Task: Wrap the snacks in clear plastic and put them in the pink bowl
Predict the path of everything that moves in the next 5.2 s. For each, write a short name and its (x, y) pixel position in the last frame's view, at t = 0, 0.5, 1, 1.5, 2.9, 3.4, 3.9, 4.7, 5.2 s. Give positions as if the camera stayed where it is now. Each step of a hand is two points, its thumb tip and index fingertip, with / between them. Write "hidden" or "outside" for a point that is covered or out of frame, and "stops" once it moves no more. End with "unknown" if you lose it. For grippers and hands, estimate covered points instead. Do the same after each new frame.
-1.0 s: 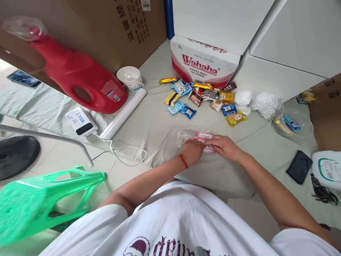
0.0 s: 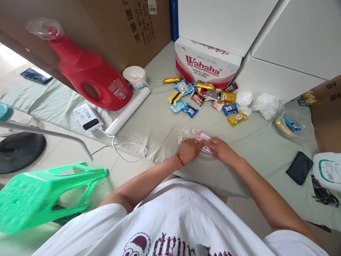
pink snack packet: (205, 142) (203, 143) (210, 145) (212, 148) (312, 121) (301, 120) (288, 119) stops
clear plastic sheet: (196, 139) (200, 143) (210, 145) (213, 149) (312, 121) (301, 120) (288, 119) stops
white paper cup: (135, 77) (135, 77) (135, 77) (135, 77) (135, 77) (135, 77) (134, 75) (202, 137) (201, 134)
crumpled white plastic wad: (134, 74) (134, 74) (134, 74) (134, 74) (134, 74) (134, 74) (133, 74) (201, 134) (211, 122)
left hand: (201, 147)/(203, 147) (193, 140)/(189, 133) (204, 140)/(208, 144) (205, 144)/(206, 141) (182, 153)/(181, 148) (181, 152)/(184, 150) (149, 79)/(144, 77) (195, 150)/(199, 150) (193, 144)/(195, 140)
right hand: (209, 147)/(200, 142) (208, 153)/(199, 147) (209, 155)/(200, 153) (221, 148)/(220, 148) (313, 125)/(320, 119) unknown

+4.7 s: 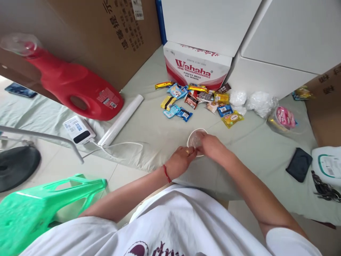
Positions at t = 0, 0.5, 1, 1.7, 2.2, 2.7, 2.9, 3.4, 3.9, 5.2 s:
white paper cup: (197, 142) (196, 140) (205, 139) (262, 116) (299, 101) stops
crumpled white plastic wad: (197, 139) (206, 126) (263, 98) (251, 107) (247, 110) (252, 107) (259, 122) stops
clear plastic sheet: hidden hidden hidden hidden hidden hidden (236, 133) (199, 149) (198, 150) (201, 157)
left hand: (191, 155)/(196, 155) (188, 149)/(191, 146) (197, 150)/(200, 152) (201, 160)/(206, 156) (184, 158)/(186, 157) (182, 159)/(183, 161) (192, 150)/(193, 151) (204, 151)/(199, 148) (195, 145)/(192, 148) (200, 146)/(197, 148)
right hand: (198, 146)/(193, 136) (212, 129)/(210, 126) (250, 109)/(261, 105) unknown

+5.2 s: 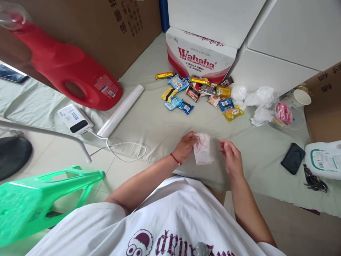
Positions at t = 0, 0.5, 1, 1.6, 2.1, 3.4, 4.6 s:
clear plastic sheet: (203, 149) (206, 148) (209, 145) (203, 144) (209, 142) (215, 153) (197, 145)
left hand: (202, 137)/(199, 140) (203, 141)/(199, 144) (201, 140)/(195, 140) (193, 131)/(188, 134) (189, 128)/(185, 133) (220, 151)/(208, 149) (183, 141)/(181, 136)
right hand: (222, 145)/(217, 143) (209, 141)/(209, 141) (221, 137)/(219, 141) (225, 139)/(227, 143) (250, 134)/(248, 136) (205, 160)/(202, 161) (202, 132)/(203, 133)

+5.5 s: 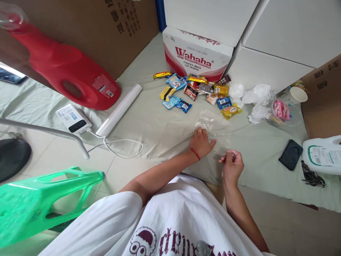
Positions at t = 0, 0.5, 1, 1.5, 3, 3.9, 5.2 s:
clear plastic sheet: (216, 137) (221, 140) (216, 135) (211, 137) (203, 140) stops
light blue snack packet: (170, 102) (170, 102) (170, 102) (170, 102) hidden (195, 129) (199, 135)
left hand: (215, 139)/(207, 135) (199, 129)/(197, 129) (195, 129)/(190, 129) (193, 126)/(197, 129) (188, 132)/(193, 125) (185, 131)/(193, 125) (185, 132)/(192, 124)
right hand: (229, 150)/(229, 152) (232, 159)/(233, 161) (206, 136)/(200, 133) (188, 142)/(181, 133) (181, 85)/(180, 82) (195, 131)/(196, 122) (221, 105)/(219, 100)

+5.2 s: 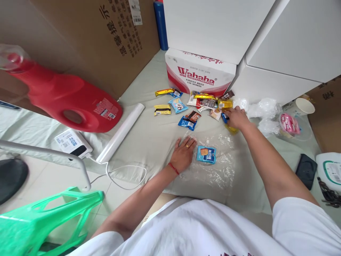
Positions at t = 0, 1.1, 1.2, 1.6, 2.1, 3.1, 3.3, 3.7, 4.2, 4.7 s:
clear plastic sheet: (210, 161) (206, 162) (206, 156) (206, 147) (208, 149) (207, 155) (211, 155) (214, 159) (211, 156) (215, 162)
light blue snack packet: (206, 154) hidden hidden hidden hidden hidden hidden hidden hidden (215, 161)
dark blue snack packet: (225, 118) (206, 156) (206, 156) (206, 156) (209, 154) (199, 154) (204, 154) (209, 156) (209, 151) hidden
left hand: (191, 151)/(198, 142) (180, 171)/(183, 170) (180, 161)/(183, 162) (177, 131)/(178, 126) (205, 150)/(207, 150) (187, 149)/(187, 147) (196, 147)/(197, 149) (201, 152)/(202, 144) (206, 154)/(206, 150) (215, 187)/(225, 179)
right hand: (226, 119)/(224, 114) (223, 186)/(217, 186) (227, 176)/(223, 177) (227, 150)/(227, 150) (212, 135)/(213, 135) (207, 167)/(198, 164) (207, 168)/(198, 166) (223, 154)/(223, 146) (213, 158)/(211, 160) (220, 165)/(217, 164)

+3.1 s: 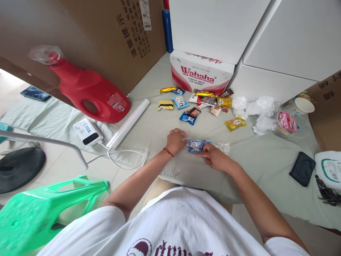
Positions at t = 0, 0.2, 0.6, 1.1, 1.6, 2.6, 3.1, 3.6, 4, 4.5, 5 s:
clear plastic sheet: (204, 146) (208, 147) (210, 150) (207, 147) (210, 152) (270, 134) (298, 125) stops
light blue snack packet: hidden hidden hidden hidden (210, 151) (270, 133) (298, 125) stops
dark blue snack packet: (197, 146) (201, 146) (207, 149) (206, 143) hidden hidden hidden hidden hidden hidden hidden
clear plastic sheet: hidden hidden hidden hidden hidden hidden hidden (242, 112) (205, 153) (198, 154) (203, 156)
left hand: (186, 141)/(186, 140) (194, 139)/(196, 141) (199, 144)/(200, 138) (204, 147)/(203, 143) (210, 175)/(219, 168) (188, 161)/(195, 162) (188, 161)/(195, 163) (192, 155)/(195, 157) (206, 150)/(203, 153) (199, 143)/(193, 153) (195, 140)/(188, 152)
right hand: (204, 158)/(196, 156) (204, 159)/(196, 157) (219, 147)/(220, 140) (210, 150)/(208, 151) (215, 154)/(213, 155) unknown

